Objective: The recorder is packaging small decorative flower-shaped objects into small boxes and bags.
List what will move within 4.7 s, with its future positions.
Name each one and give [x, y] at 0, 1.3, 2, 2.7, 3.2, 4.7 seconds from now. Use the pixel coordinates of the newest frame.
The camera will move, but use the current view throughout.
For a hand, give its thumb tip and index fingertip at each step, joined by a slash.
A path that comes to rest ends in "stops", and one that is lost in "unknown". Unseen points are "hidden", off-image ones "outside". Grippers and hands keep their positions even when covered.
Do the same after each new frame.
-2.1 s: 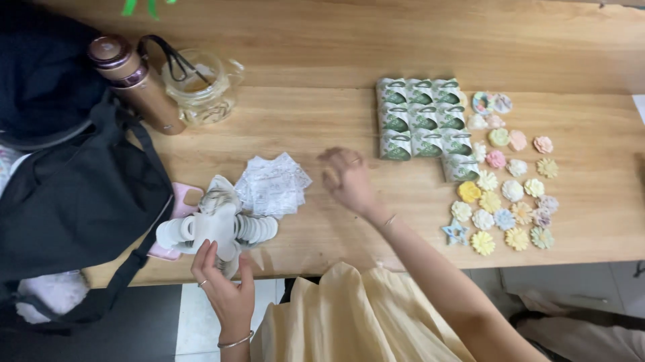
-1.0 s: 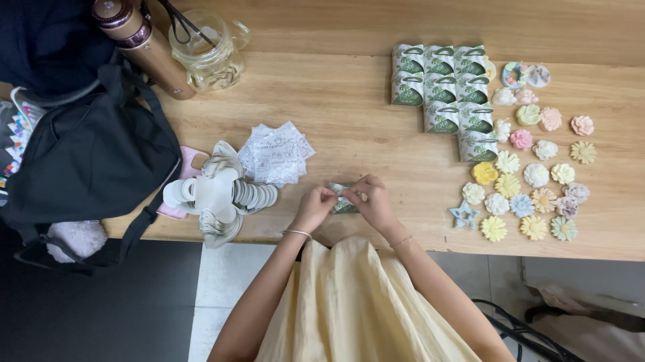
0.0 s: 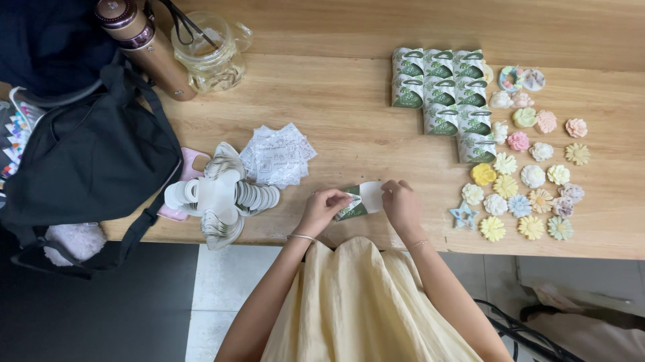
small clear printed plastic bag: hidden [356, 197] [361, 193] [363, 181] [355, 169] [362, 169]
white star ornament with shells: hidden hidden hidden [367, 180] [353, 168] [358, 170]
left hand: [350, 201]/[347, 200] [339, 202]/[332, 200] [343, 217]/[328, 178] [357, 183]/[352, 176] [342, 169]/[334, 163] [331, 161]/[333, 148]
right hand: [388, 193]/[384, 188] [372, 188]/[370, 184] [353, 204]/[366, 194] [387, 169]/[379, 163] [383, 172]/[387, 170] [378, 171]/[365, 162]

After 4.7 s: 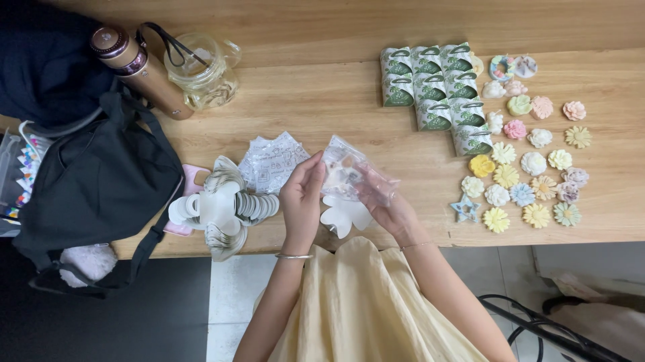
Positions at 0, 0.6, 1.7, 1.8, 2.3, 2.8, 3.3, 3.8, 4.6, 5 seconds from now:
small clear printed plastic bag: [353, 172] [316, 167] [353, 149] [356, 148] [355, 150] [351, 156] [353, 150] [352, 163] [345, 164] [342, 174]
white star ornament with shells: [350, 173] [364, 169] [351, 165] [353, 165] [356, 163] [355, 163] [350, 169] [356, 172] [356, 170] [358, 176]
left hand: [321, 167]/[323, 154] [284, 165]/[282, 152] [342, 177]/[335, 159] [343, 177]/[337, 161] [340, 176]/[340, 162] [344, 179]/[337, 163] [336, 175]/[333, 164] [334, 172]/[336, 183] [336, 174]/[337, 174] [333, 170]/[331, 184]
right hand: [370, 173]/[358, 165] [387, 167]/[376, 160] [378, 173]/[370, 161] [377, 174]/[374, 155] [366, 180]/[367, 150] [379, 169]/[364, 153] [386, 172]/[359, 159] [372, 172]/[352, 169] [385, 162]/[358, 181] [382, 164]/[348, 171]

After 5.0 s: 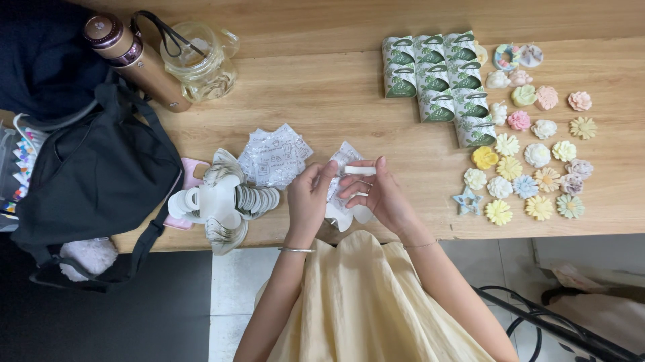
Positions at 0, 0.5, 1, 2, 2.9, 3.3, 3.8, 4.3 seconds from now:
small clear printed plastic bag: [344, 168] [349, 169] [351, 165] [363, 154] [365, 146] [383, 141] [389, 141] [383, 145]
white star ornament with shells: [360, 170] [355, 177] [354, 176] [376, 181] [380, 175] [395, 175] [392, 173] [376, 168]
left hand: [334, 164]/[332, 178] [335, 165]/[336, 181] [335, 165]/[336, 184] [370, 196]/[349, 192] [368, 187]/[349, 186] [381, 182]/[358, 179] [378, 182]/[367, 159] [359, 165]/[354, 164]
right hand: [385, 158]/[349, 166] [384, 157]/[354, 181] [379, 157]/[355, 164] [404, 164]/[389, 156] [418, 162]/[400, 164] [439, 163]/[411, 169] [433, 162]/[410, 165] [404, 169]/[383, 158]

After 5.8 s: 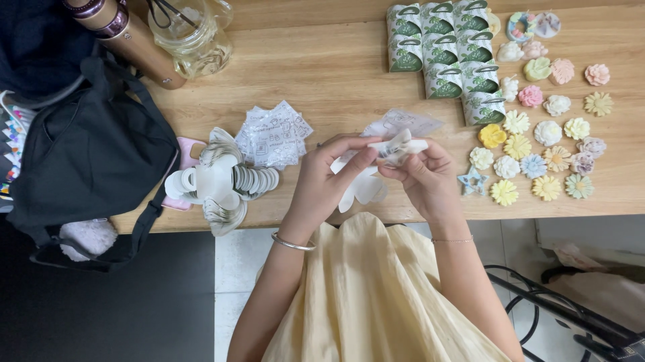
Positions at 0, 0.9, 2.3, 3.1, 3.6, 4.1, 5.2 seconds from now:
green and white leaf-print paper box: [362, 185] [362, 185] [362, 185] [362, 185] [362, 185] [347, 152] [214, 180]
small clear printed plastic bag: [400, 128] [383, 158] [389, 168] [292, 160] [278, 136] [248, 139] [248, 139]
white star ornament with shells: [398, 149] [442, 168] [470, 207] stops
left hand: [370, 150]/[377, 140] [363, 171]/[364, 156] [373, 177]/[372, 148] [288, 154]/[287, 146] [273, 135]/[266, 115] [218, 187]/[204, 179] [227, 218]/[193, 198]
right hand: [413, 156]/[404, 143] [467, 173]/[461, 172] [442, 183]/[447, 171] [378, 176]/[373, 174] [376, 208]/[364, 187] [382, 178]/[374, 171] [257, 210]/[240, 196]

